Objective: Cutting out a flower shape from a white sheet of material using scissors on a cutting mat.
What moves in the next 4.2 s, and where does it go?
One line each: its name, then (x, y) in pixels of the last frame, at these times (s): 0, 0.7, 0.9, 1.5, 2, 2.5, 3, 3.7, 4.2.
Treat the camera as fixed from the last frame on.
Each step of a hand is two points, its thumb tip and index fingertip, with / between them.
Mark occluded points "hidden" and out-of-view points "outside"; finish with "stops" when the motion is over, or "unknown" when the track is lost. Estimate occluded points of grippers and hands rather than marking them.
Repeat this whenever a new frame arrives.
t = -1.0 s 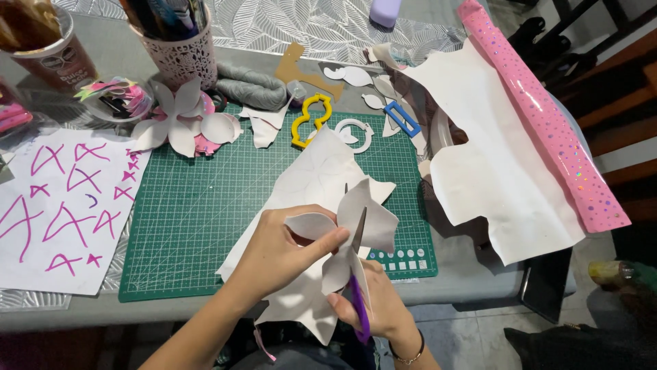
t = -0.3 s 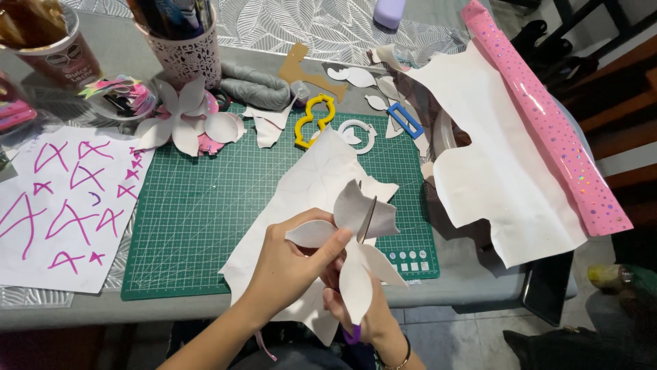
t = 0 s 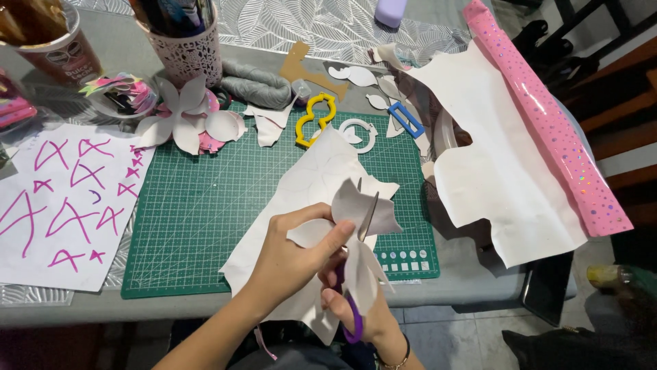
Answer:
purple-handled scissors: (350, 261) (349, 259) (348, 257) (350, 244) (346, 248) (348, 253) (347, 259) stops
white flower cutout with pink glitter back: (354, 239) (353, 242) (351, 240) (342, 245) (335, 248) (334, 252) (326, 262) (318, 271) (318, 271)
left hand: (353, 224)/(335, 244) (351, 226)/(339, 246) (346, 220)/(333, 240) (339, 217)/(322, 242) (334, 213)/(313, 242) (336, 220)/(308, 247) (332, 218)/(322, 245) (332, 222)/(329, 247) (333, 224)/(334, 242)
right hand: (324, 290)/(333, 287) (324, 291)/(333, 291) (323, 290)/(334, 295) (323, 284)/(334, 288) (319, 286)/(337, 315) (327, 290)/(337, 311) (327, 312)/(332, 310) (330, 294)/(348, 298) (340, 304)/(347, 295)

